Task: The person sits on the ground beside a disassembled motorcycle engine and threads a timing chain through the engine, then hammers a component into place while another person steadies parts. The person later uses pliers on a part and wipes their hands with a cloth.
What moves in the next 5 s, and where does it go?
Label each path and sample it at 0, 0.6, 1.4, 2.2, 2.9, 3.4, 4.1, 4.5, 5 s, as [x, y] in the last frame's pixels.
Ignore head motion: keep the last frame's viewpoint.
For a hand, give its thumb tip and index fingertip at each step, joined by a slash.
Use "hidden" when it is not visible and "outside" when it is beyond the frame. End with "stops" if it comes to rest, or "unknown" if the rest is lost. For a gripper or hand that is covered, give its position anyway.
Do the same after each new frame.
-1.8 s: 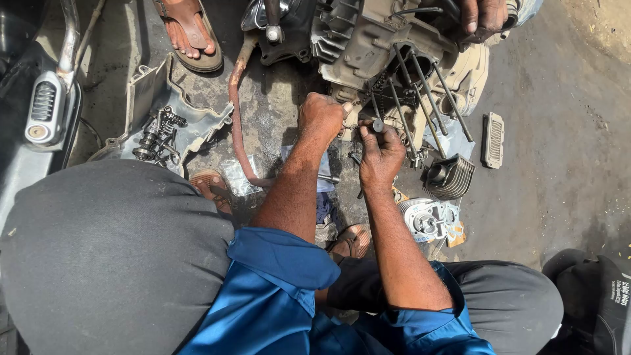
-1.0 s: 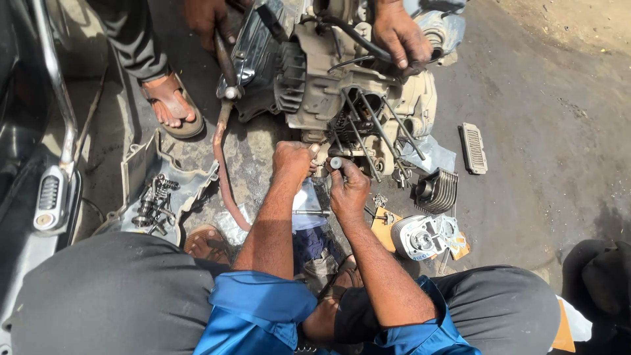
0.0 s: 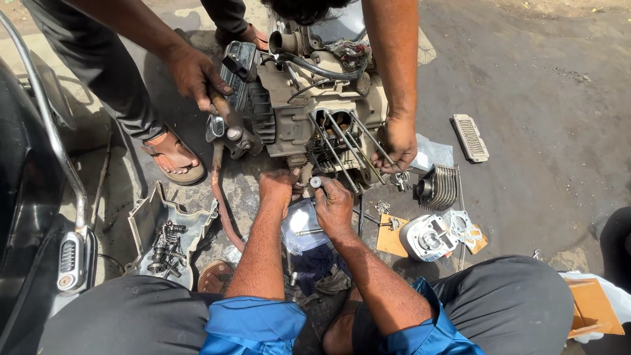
left hand: [300, 171]/[296, 174] [297, 170]/[295, 174] [294, 174]/[291, 181] [289, 180]/[286, 180] [290, 180]/[290, 181] [289, 178]/[278, 178] [290, 174]/[289, 177] [294, 174]/[293, 177] [295, 172]/[294, 175]

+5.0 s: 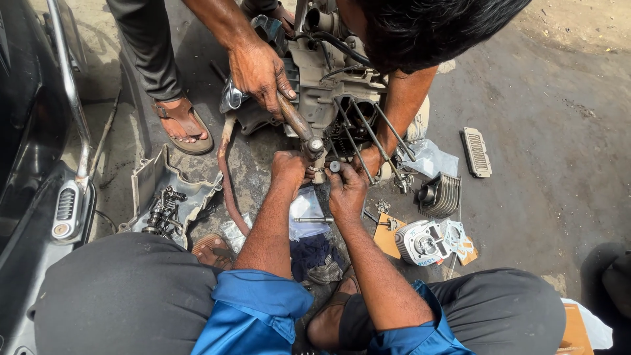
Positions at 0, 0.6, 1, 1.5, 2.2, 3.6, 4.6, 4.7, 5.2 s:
metal timing chain: [319, 171] [321, 168] [322, 167] [323, 165] [322, 162] [308, 161] stops
round-headed steel punch: [334, 168] [334, 174] [334, 177] [334, 181] hidden hidden hidden hidden hidden
left hand: [314, 158]/[312, 161] [314, 155]/[312, 159] [309, 161]/[310, 157] [315, 151]/[312, 156] [316, 150]/[310, 155] [302, 141]/[298, 142] [290, 141]/[293, 146] [292, 140]/[294, 143] [303, 138]/[298, 144]
right hand: [328, 170]/[329, 166] [332, 172]/[330, 167] [332, 178]/[327, 167] [334, 182]/[331, 175] [328, 169]/[328, 167] [323, 165]/[332, 162] stops

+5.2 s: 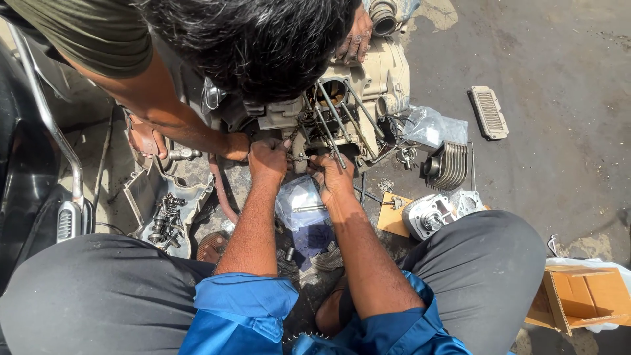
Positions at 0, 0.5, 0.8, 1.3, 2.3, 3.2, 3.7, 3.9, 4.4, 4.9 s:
right hand: [315, 157]/[324, 155] [314, 169]/[319, 156] [302, 166]/[307, 156] [307, 172]/[308, 167] [322, 159]/[327, 158] [316, 156]/[321, 155] stops

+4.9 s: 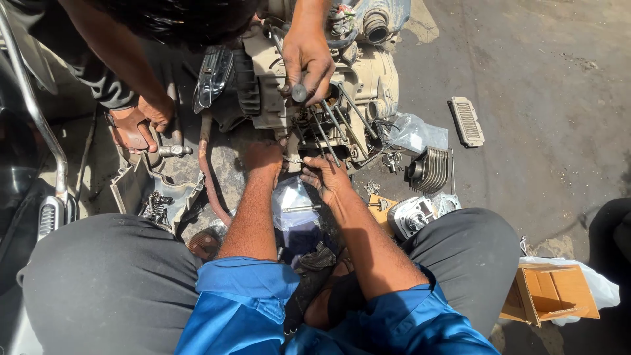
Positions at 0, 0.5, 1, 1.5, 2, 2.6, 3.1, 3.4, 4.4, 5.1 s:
metal timing chain: [294, 161] [290, 160] [291, 157] [291, 159] [291, 157] [294, 141] [294, 137] [295, 137] [296, 140] [293, 135]
left hand: [273, 146]/[272, 149] [282, 146]/[278, 148] [272, 140]/[268, 142] [267, 146]/[268, 149] [268, 140]/[270, 145] [270, 136]/[263, 141] [270, 135]/[263, 137] [270, 133]/[263, 136] [273, 134]/[258, 132] [270, 132]/[257, 127]
right hand: [306, 158]/[313, 158] [305, 158]/[313, 155] [302, 156]/[309, 152] [298, 155]/[301, 151] stops

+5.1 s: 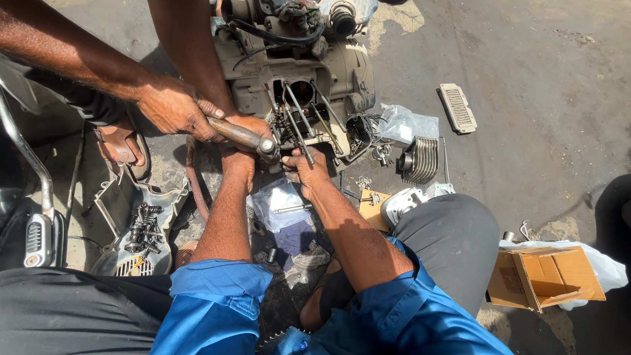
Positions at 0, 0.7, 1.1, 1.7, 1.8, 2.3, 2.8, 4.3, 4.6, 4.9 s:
metal timing chain: [282, 141] [279, 161] [283, 140] [281, 140] [280, 139] [277, 161] [272, 159] [285, 139] [280, 137] [279, 139]
left hand: [259, 141]/[247, 137] [257, 146]/[255, 148] [257, 141]/[248, 142] [253, 138]/[247, 137] [250, 138]/[242, 138] [251, 144]/[249, 149] [263, 140]/[256, 141] [281, 160]/[280, 144] [279, 157]/[273, 144] [281, 154]/[278, 154]
right hand: [285, 159]/[294, 153] [287, 159]/[295, 155] [287, 160]/[294, 153] [285, 161]/[293, 154] [286, 161]/[293, 152] [284, 160]/[292, 153] [287, 158]/[291, 151] [288, 163]/[288, 157] [282, 167]/[281, 163] [283, 164]/[284, 159]

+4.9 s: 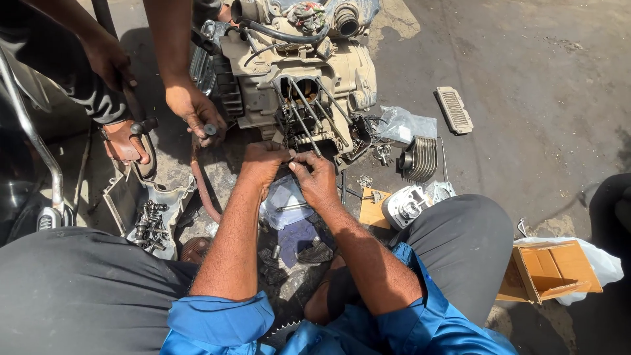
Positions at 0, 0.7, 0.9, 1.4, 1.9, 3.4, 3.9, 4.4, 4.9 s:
metal timing chain: [288, 140] [288, 128] [290, 130] [277, 133] [281, 138] [290, 150] [293, 156] [289, 153] [288, 152]
thin metal pin: hidden hidden hidden hidden [367, 182] [299, 177] [302, 181] hidden hidden
left hand: [291, 155]/[287, 154] [298, 154]/[288, 157] [297, 155]/[288, 157] [293, 152]/[287, 156] [291, 157]/[284, 161] [296, 181]/[297, 178] [295, 176]/[296, 176] [290, 176]/[291, 177] [284, 172]/[288, 174]
right hand: [292, 165]/[293, 160] [319, 156]/[321, 149] [322, 204]/[322, 198] [310, 244]/[317, 238] [374, 197]/[379, 178] [304, 178]/[296, 172] [307, 179]/[302, 176] [295, 186]/[293, 182] [294, 184]/[294, 182]

